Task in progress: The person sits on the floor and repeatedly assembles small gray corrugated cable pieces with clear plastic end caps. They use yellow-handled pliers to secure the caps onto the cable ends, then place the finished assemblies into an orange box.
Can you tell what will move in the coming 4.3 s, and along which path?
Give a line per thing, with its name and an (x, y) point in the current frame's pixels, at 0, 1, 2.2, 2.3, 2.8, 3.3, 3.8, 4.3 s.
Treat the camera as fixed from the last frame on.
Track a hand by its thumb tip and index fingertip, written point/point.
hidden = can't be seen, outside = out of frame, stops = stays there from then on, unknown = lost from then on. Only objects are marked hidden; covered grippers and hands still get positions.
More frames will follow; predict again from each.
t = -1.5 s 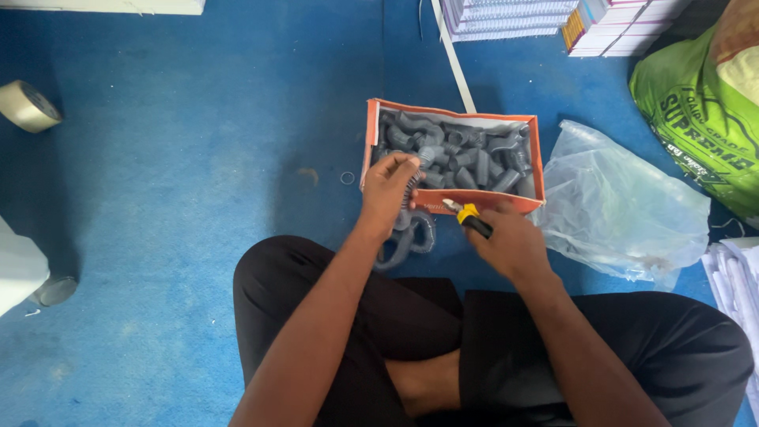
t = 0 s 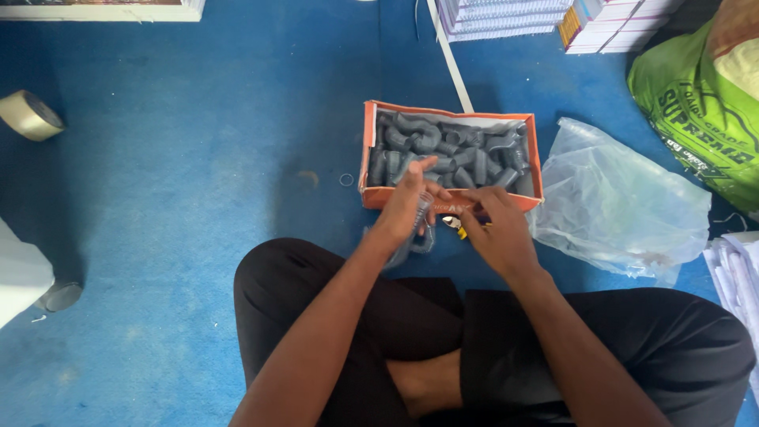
left hand: (412, 163)/(436, 157) (461, 210)/(460, 202) (448, 205)/(456, 199) (448, 207)/(454, 201) (451, 215)/(457, 209) (457, 212)/(462, 205) (444, 205)/(455, 202) (450, 218)/(455, 216)
right hand: (460, 214)/(463, 196) (463, 210)/(460, 207) (466, 210)/(459, 205) (461, 214)/(457, 210) (450, 227)/(448, 199) (466, 213)/(468, 199) (472, 212)/(473, 195) (455, 233)/(450, 199)

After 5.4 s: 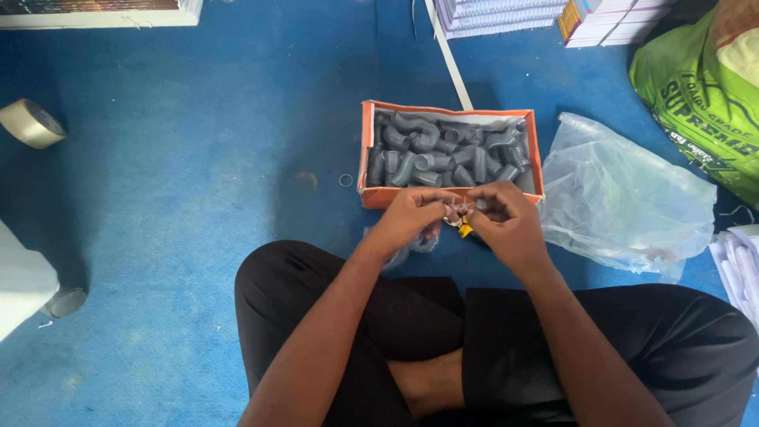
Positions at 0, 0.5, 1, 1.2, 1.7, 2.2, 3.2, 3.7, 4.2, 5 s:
right hand: (468, 211)/(470, 195) (459, 223)/(462, 195) (453, 230)/(451, 195) (459, 228)/(457, 203) (470, 213)/(471, 195) (464, 216)/(466, 195) (464, 222)/(460, 199) (471, 212)/(471, 192) (462, 219)/(460, 194) (462, 224)/(459, 200)

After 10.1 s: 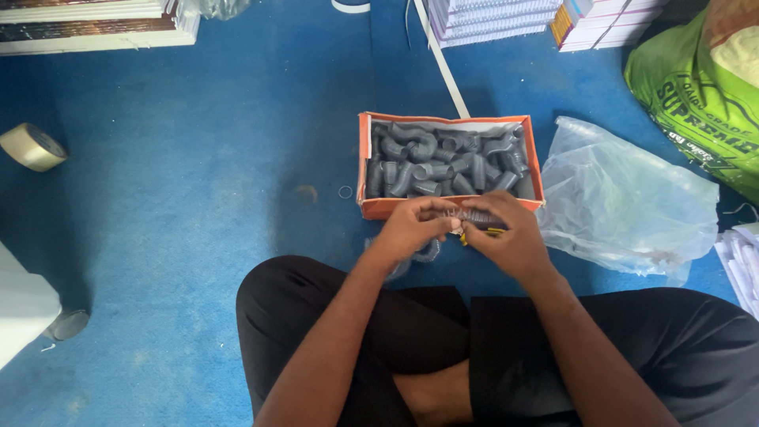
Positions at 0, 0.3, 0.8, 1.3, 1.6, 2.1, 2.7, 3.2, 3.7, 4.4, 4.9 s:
right hand: (466, 228)/(467, 203) (468, 225)/(471, 200) (457, 235)/(459, 208) (459, 238)/(459, 210) (464, 231)/(466, 207) (465, 231)/(466, 207) (457, 241)/(456, 213) (462, 233)/(464, 210) (468, 227)/(468, 202) (459, 240)/(455, 212) (470, 227)/(470, 204)

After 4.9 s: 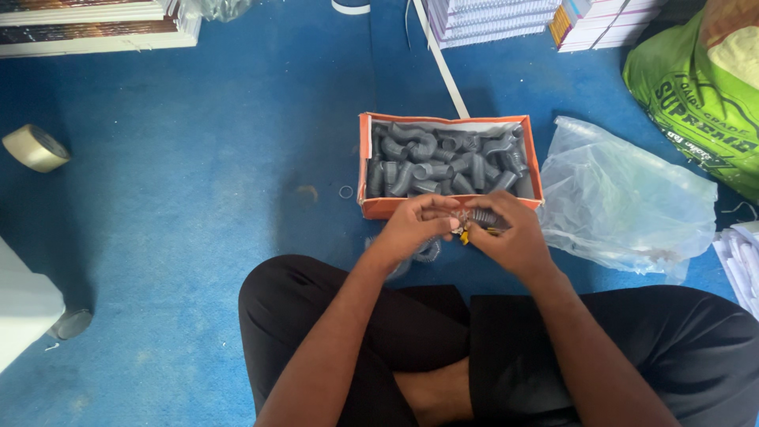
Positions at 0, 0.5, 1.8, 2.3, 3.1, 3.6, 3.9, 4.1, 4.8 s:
yellow-handled pliers: (467, 236) (467, 236) (467, 236) (467, 236) (467, 236) (467, 236) (470, 234) (471, 233) (467, 220)
long gray spiral coil: (422, 250) (422, 250) (424, 247) (424, 248) (423, 249) (417, 235) stops
left hand: (457, 223)/(460, 206) (448, 222)/(457, 209) (449, 219)/(459, 203) (451, 225)/(457, 205) (461, 225)/(463, 220) (433, 196)/(436, 193) (430, 190)/(432, 190) (430, 189)/(433, 189) (423, 185)/(426, 182)
right hand: (470, 226)/(469, 203) (463, 235)/(459, 211) (468, 228)/(464, 207) (457, 242)/(452, 212) (465, 225)/(466, 198) (475, 221)/(476, 215) (481, 256)/(487, 237) (482, 256)/(486, 238) (467, 238)/(470, 229)

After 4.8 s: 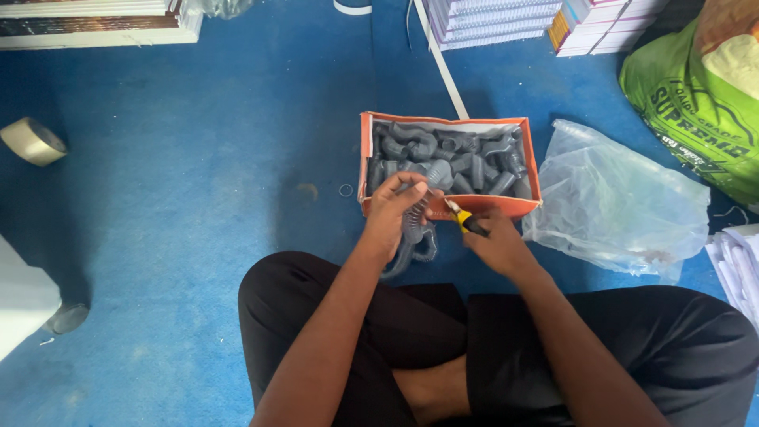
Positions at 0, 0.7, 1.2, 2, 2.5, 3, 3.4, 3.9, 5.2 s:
yellow-handled pliers: (466, 219) (454, 234) (455, 233) (454, 235) (456, 234) (454, 232) (472, 221) (470, 235) (477, 239)
short gray coil piece: hidden hidden hidden hidden (447, 169) (439, 169) (433, 167) (441, 176) (495, 165)
left hand: (422, 185)/(425, 182) (418, 186)/(424, 180) (423, 187)/(427, 183) (426, 184)/(439, 182) (426, 183)/(439, 185) (424, 182)/(432, 183) (420, 179)/(427, 179) (426, 181)/(432, 191) (429, 182)/(440, 195)
right hand: (464, 239)/(467, 230) (454, 239)/(439, 244) (454, 236)/(441, 249) (443, 244)/(442, 251) (443, 246)/(444, 251) (440, 254)/(443, 251) (466, 238)/(481, 228) (472, 245)/(484, 234) (506, 185)/(505, 179)

